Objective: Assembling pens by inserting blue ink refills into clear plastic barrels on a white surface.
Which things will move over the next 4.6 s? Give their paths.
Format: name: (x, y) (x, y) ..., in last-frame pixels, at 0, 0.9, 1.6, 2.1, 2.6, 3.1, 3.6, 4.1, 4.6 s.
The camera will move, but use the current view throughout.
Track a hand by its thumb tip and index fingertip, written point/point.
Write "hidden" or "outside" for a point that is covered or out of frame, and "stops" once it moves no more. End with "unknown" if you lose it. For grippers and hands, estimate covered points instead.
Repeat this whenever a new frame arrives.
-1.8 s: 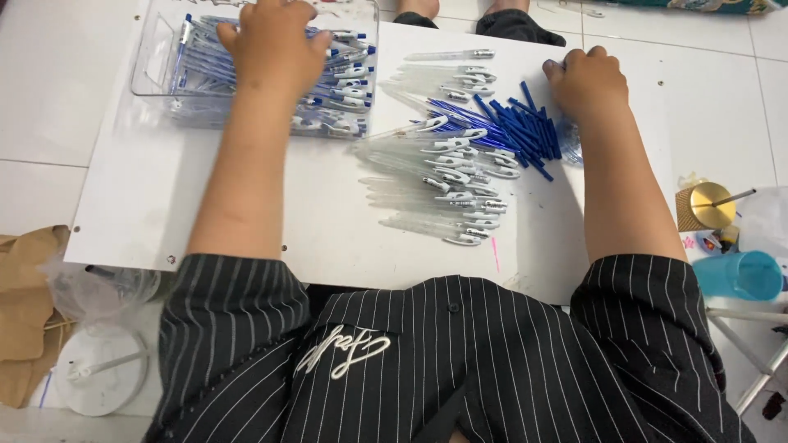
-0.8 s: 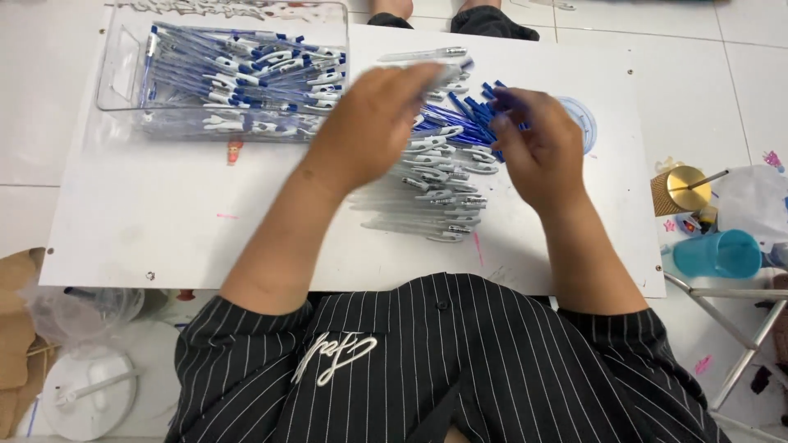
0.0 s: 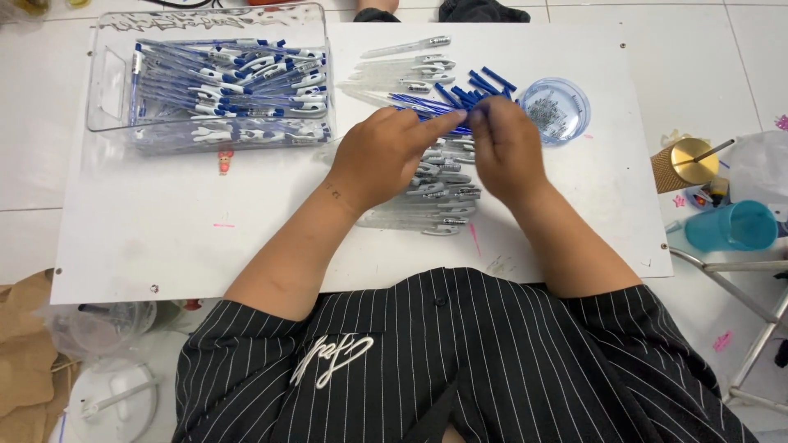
clear pen with white clip: (425, 122) (397, 108) (397, 107) (384, 95) (407, 121) (412, 123) (374, 129) (374, 129) hidden
left hand: (424, 134)/(458, 110) (409, 120)/(427, 118) (391, 112)/(435, 106) (380, 104)/(420, 89) (417, 121)/(431, 120) (408, 141)/(432, 123) (319, 72)/(296, 84) (311, 75)/(284, 126) (401, 125)/(368, 87)
right hand: (479, 110)/(472, 122) (464, 130)/(462, 103) (479, 113)/(475, 107) (483, 105)/(478, 88) (445, 141)/(442, 126) (541, 98)/(543, 94) (536, 91)/(543, 94) (527, 90)/(540, 96) (470, 114)/(473, 84)

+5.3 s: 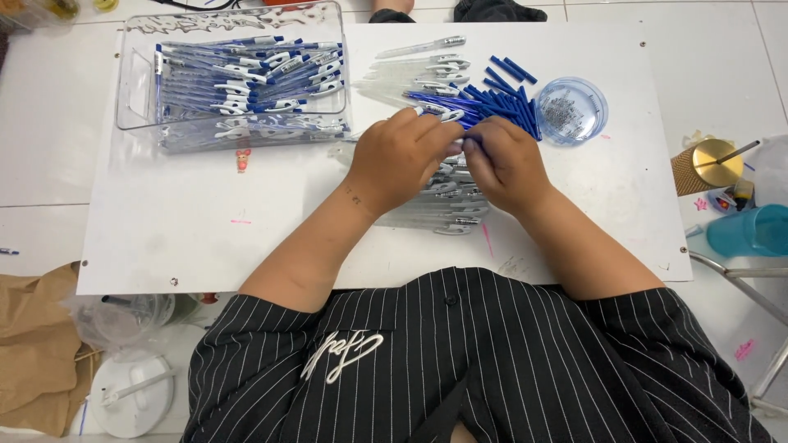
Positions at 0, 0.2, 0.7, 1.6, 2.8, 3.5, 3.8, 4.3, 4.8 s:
clear pen with white clip: (446, 146) (444, 119) (416, 103) (405, 96) (419, 118) (420, 119) (420, 116) (386, 126) (386, 126)
left hand: (456, 143)/(458, 127) (446, 133)/(477, 118) (406, 116)/(445, 101) (398, 110)/(430, 98) (426, 119)/(444, 116) (423, 119)/(445, 117) (416, 114)/(444, 114) (357, 87)/(381, 50) (296, 61)/(313, 17)
right hand: (468, 142)/(463, 141) (480, 123)/(479, 131) (534, 92)/(531, 87) (512, 91)/(507, 87) (450, 144)/(446, 130) (450, 144)/(449, 137) (457, 137)/(454, 129) (590, 96)/(589, 84) (582, 103)/(584, 92)

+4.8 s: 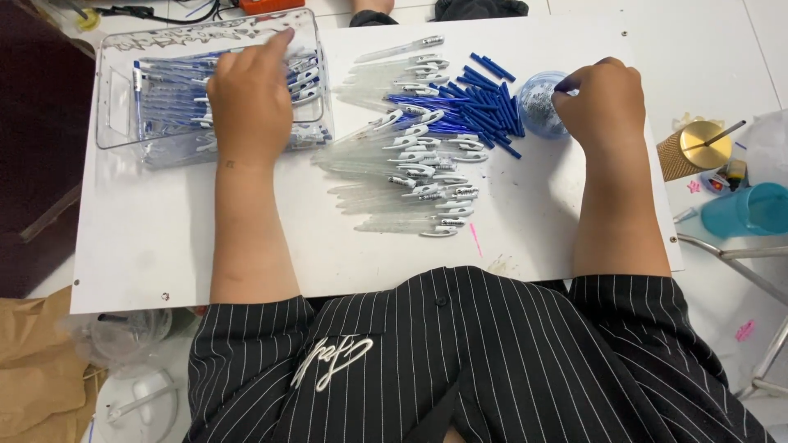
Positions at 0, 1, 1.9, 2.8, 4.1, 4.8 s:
clear pen with white clip: hidden hidden hidden (347, 60) (418, 126) (399, 125)
left hand: (276, 73)/(290, 30) (392, 74)/(392, 55) (266, 95)/(264, 89) (330, 84)/(338, 63) (423, 142)/(447, 128) (406, 136)/(435, 120)
right hand: (565, 98)/(566, 87) (562, 107)/(566, 95) (551, 92)/(554, 82) (481, 110)/(482, 83) (451, 136)/(445, 158) (483, 115)/(475, 154)

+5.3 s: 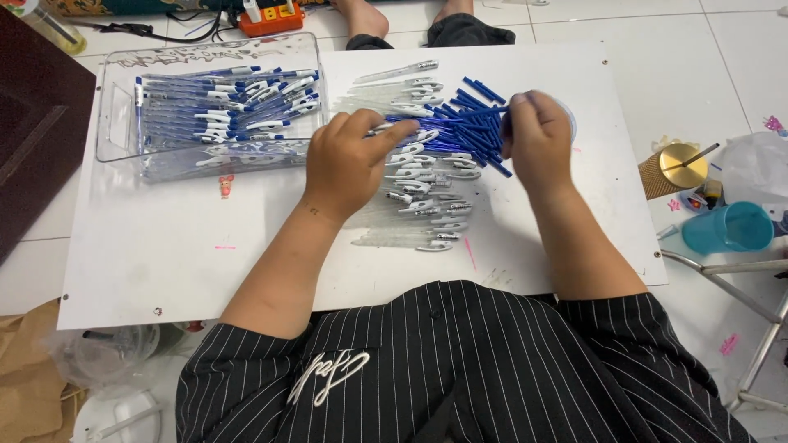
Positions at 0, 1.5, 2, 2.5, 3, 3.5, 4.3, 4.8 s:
clear pen with white clip: (379, 128) (378, 120) (397, 139) (396, 140) (393, 152) (362, 148) stops
left hand: (379, 136)/(414, 121) (375, 127)/(406, 106) (410, 145)/(421, 149) (403, 142)/(413, 147) (403, 165)/(409, 151) (316, 99)/(311, 84) (277, 114)/(285, 107) (269, 91)/(267, 77)
right hand: (517, 99)/(503, 124) (460, 122)/(458, 108) (429, 159)/(423, 147) (428, 155)/(424, 146) (551, 118)/(553, 114) (549, 112)/(560, 117) (535, 96)/(538, 94) unknown

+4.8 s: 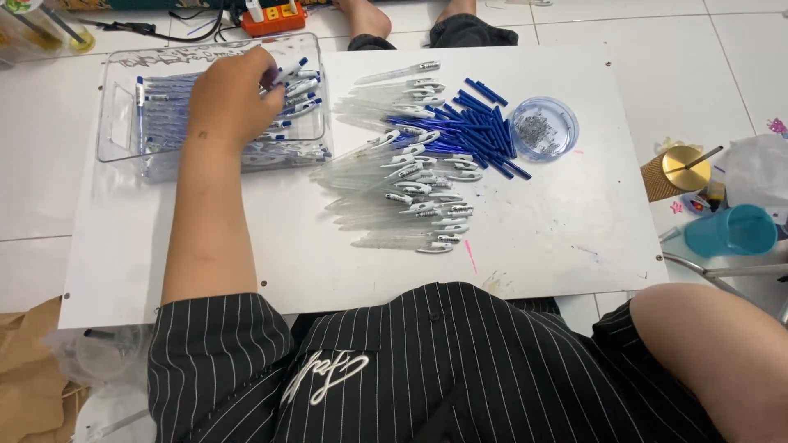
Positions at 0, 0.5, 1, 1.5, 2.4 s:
clear pen with white clip: (278, 79) (279, 74) (413, 154) (416, 151) (400, 144)
left hand: (272, 91)/(269, 77) (282, 81)/(278, 68) (404, 163)/(419, 140) (417, 163)/(435, 151) (384, 145)/(417, 132)

